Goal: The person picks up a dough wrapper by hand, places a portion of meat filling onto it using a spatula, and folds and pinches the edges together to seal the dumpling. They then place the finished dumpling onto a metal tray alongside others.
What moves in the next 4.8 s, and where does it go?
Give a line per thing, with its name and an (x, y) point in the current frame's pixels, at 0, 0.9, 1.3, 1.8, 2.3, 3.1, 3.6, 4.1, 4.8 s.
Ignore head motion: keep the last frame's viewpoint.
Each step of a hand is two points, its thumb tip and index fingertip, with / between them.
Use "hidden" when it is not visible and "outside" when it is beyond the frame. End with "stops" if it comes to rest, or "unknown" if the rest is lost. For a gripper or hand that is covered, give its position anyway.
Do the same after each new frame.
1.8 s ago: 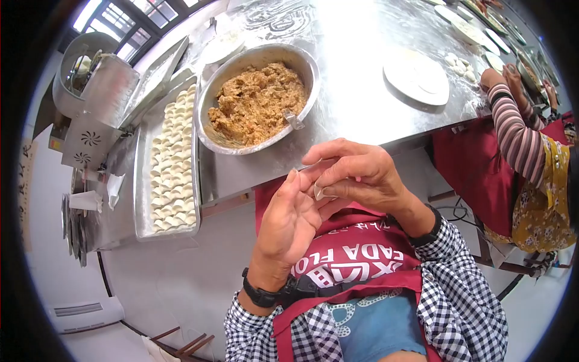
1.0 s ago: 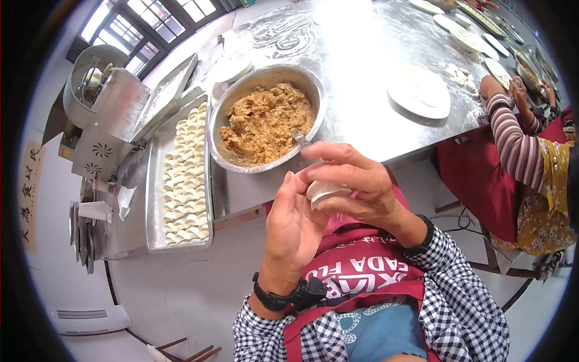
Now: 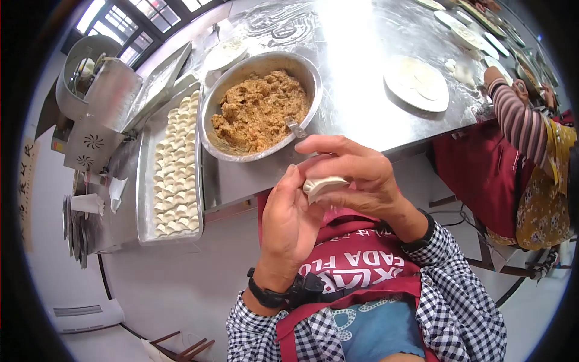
white folded dumpling: (324, 187) (318, 195) (333, 189) hidden hidden hidden (334, 192) (341, 180) (349, 180)
left hand: (288, 168)/(319, 151) (298, 166)/(338, 163) (303, 162)/(342, 161) (314, 163)/(350, 168) (313, 172)/(343, 170) (318, 161)/(348, 155) (298, 158)/(343, 153) (313, 147)/(344, 139) (328, 157)/(348, 156)
right hand: (321, 199)/(312, 174) (327, 207)/(323, 195) (334, 208)/(327, 190) (342, 213)/(333, 200) (339, 217)/(336, 209) (342, 194)/(331, 184) (336, 186)/(326, 177) (346, 173)/(335, 165) unknown

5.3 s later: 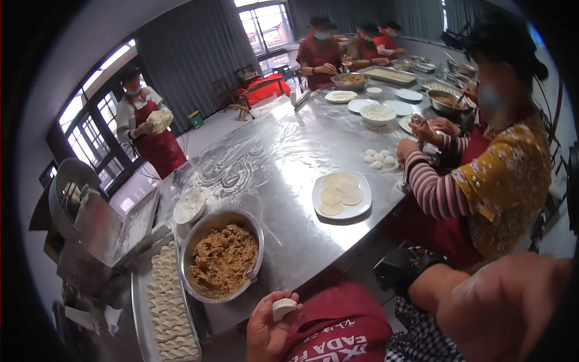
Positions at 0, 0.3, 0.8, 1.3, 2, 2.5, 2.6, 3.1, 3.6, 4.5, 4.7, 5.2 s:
white folded dumpling: (284, 309) (285, 308) (287, 309) hidden hidden (273, 304) (269, 311) (269, 310) (274, 309) hidden hidden hidden
left hand: (268, 302)/(278, 296) (273, 303)/(286, 296) (274, 302)/(286, 296) (256, 299)/(276, 289) (250, 296)/(269, 284) (248, 295)/(266, 285) (247, 296)/(264, 287) (247, 296)/(262, 285) (260, 297)/(272, 286) (263, 300)/(288, 294) (266, 299)/(291, 292) (275, 301)/(296, 290)
right hand: (445, 324)/(447, 285) (467, 310)/(470, 275) (523, 271)/(521, 253) (277, 316)/(270, 305) (272, 310)/(268, 304) (268, 308)/(265, 298) (268, 310)/(264, 298) (268, 308)/(263, 298) (274, 304)/(269, 298) (287, 319)/(281, 314) (290, 320)/(285, 314) (293, 322)/(291, 316)

